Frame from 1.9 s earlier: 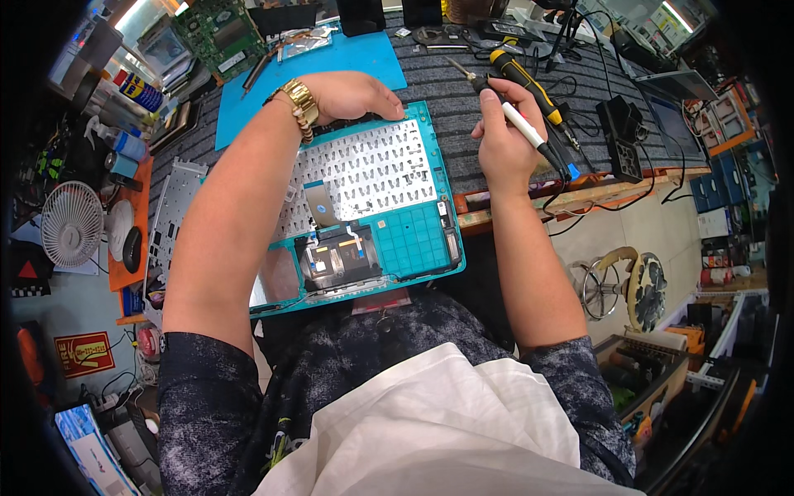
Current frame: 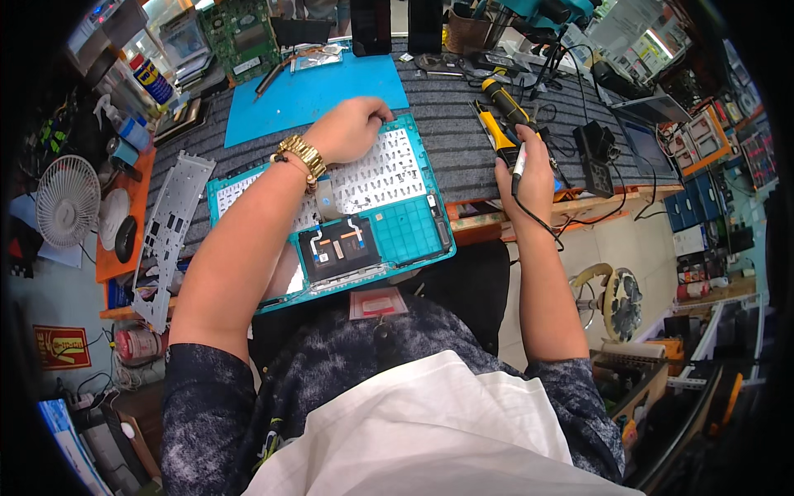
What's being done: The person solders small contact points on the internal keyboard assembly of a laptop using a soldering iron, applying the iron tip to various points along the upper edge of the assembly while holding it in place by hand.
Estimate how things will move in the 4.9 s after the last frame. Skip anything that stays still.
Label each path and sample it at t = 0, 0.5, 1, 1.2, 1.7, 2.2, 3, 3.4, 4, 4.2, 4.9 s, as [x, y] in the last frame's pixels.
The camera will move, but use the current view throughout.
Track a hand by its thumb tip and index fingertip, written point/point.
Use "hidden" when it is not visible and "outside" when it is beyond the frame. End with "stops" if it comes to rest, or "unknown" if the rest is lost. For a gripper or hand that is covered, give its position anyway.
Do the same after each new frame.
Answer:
teal laptop keyboard assembly: [337, 208] [343, 207] [339, 214] [339, 216] [338, 215] [336, 211] [334, 199] [331, 198] [326, 203] stops
white-handled soldering iron: [522, 149] [488, 145] [461, 143] [456, 144] [456, 146] [514, 145] [500, 117] [487, 70] [456, 91] [449, 96] [450, 110]
yellow-handled brush: [501, 139] [458, 153] [435, 153] [431, 152] [431, 145] [456, 126] [430, 89] stops
left hand: [381, 121]/[386, 120] [383, 111]/[390, 110] [384, 120]/[390, 118] [387, 125]/[393, 122] [369, 127]/[371, 125] [369, 121]/[372, 119] [378, 185]/[391, 159] [383, 202]/[391, 159] [388, 215]/[388, 165] stops
right hand: [507, 164]/[522, 129] [469, 174]/[470, 122] [446, 176]/[437, 119] [446, 177]/[437, 118] [451, 175]/[433, 119] [498, 166]/[504, 115] [499, 114]/[498, 97] [479, 73]/[478, 55] [454, 86]/[449, 83] [444, 94]/[441, 89] [437, 112]/[441, 99]

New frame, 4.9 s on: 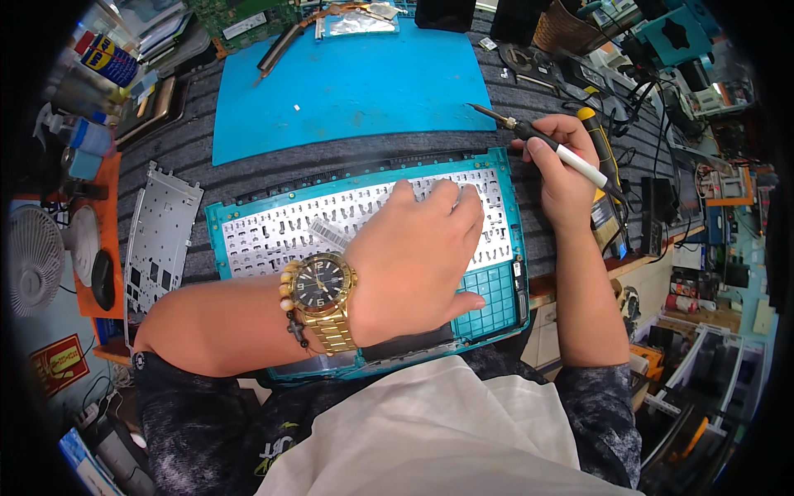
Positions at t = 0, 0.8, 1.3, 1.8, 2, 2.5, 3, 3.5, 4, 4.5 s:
white-handled soldering iron: [546, 145] [546, 144] [542, 147] [540, 148] [542, 147] [540, 147] [541, 149] [582, 188] [569, 220] [563, 222]
right hand: [530, 142]/[536, 124] [527, 143]/[532, 127] [523, 147]/[528, 133] [523, 147]/[528, 133] [525, 147]/[529, 133] [523, 147]/[528, 132] [523, 149]/[529, 133] [568, 188]/[576, 168] [557, 225]/[564, 206] [550, 226]/[557, 210]

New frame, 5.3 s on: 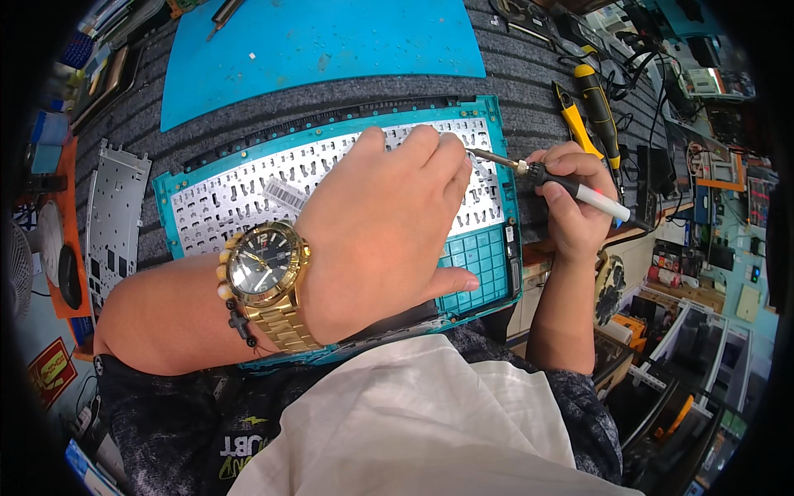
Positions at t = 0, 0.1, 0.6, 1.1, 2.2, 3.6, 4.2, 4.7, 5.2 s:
white-handled soldering iron: [561, 184] [561, 183] [561, 183] [561, 185] [560, 185] [596, 166] [592, 164] [592, 164] [596, 128]
left hand: [453, 278]/[455, 172] [454, 278]/[456, 173] [452, 276]/[456, 172] [453, 275]/[455, 173] [452, 277]/[457, 172] [442, 290]/[449, 176] [454, 286]/[462, 167] [444, 310]/[432, 178] [440, 304]/[423, 178]
right hand: [545, 188]/[553, 170] [545, 188]/[553, 170] [546, 188]/[555, 170] [545, 189]/[553, 171] [545, 191]/[554, 171] [597, 168]/[602, 149] [592, 166]/[597, 147] [590, 164]/[595, 146] [591, 127]/[591, 107]

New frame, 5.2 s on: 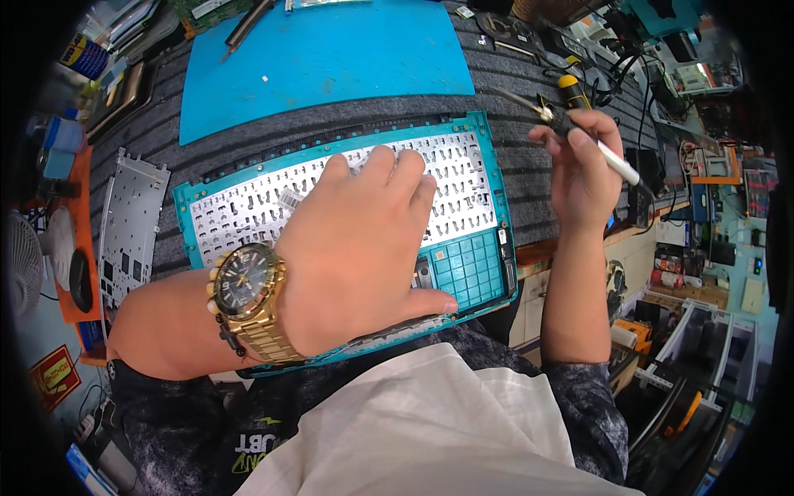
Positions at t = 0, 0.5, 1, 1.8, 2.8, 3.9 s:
white-handled soldering iron: [578, 134] [508, 90] [495, 91] [495, 92] [526, 188] hidden
right hand: [574, 133]/[573, 114] [497, 91]/[498, 76] [482, 95]/[484, 80] [481, 96]/[483, 81] [514, 194]/[517, 174] unknown

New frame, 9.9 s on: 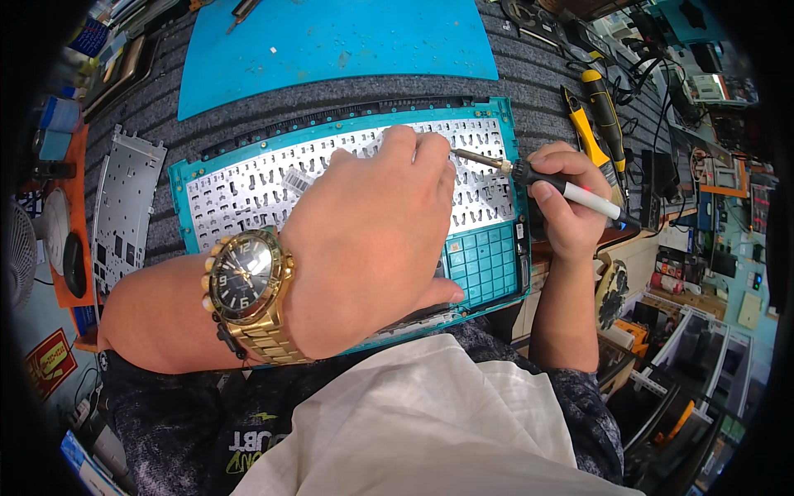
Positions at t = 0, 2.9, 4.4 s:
white-handled soldering iron: [547, 182] [547, 182] [587, 149]
right hand: [535, 187]/[538, 167] [534, 188]/[537, 167] [589, 152]/[588, 130]

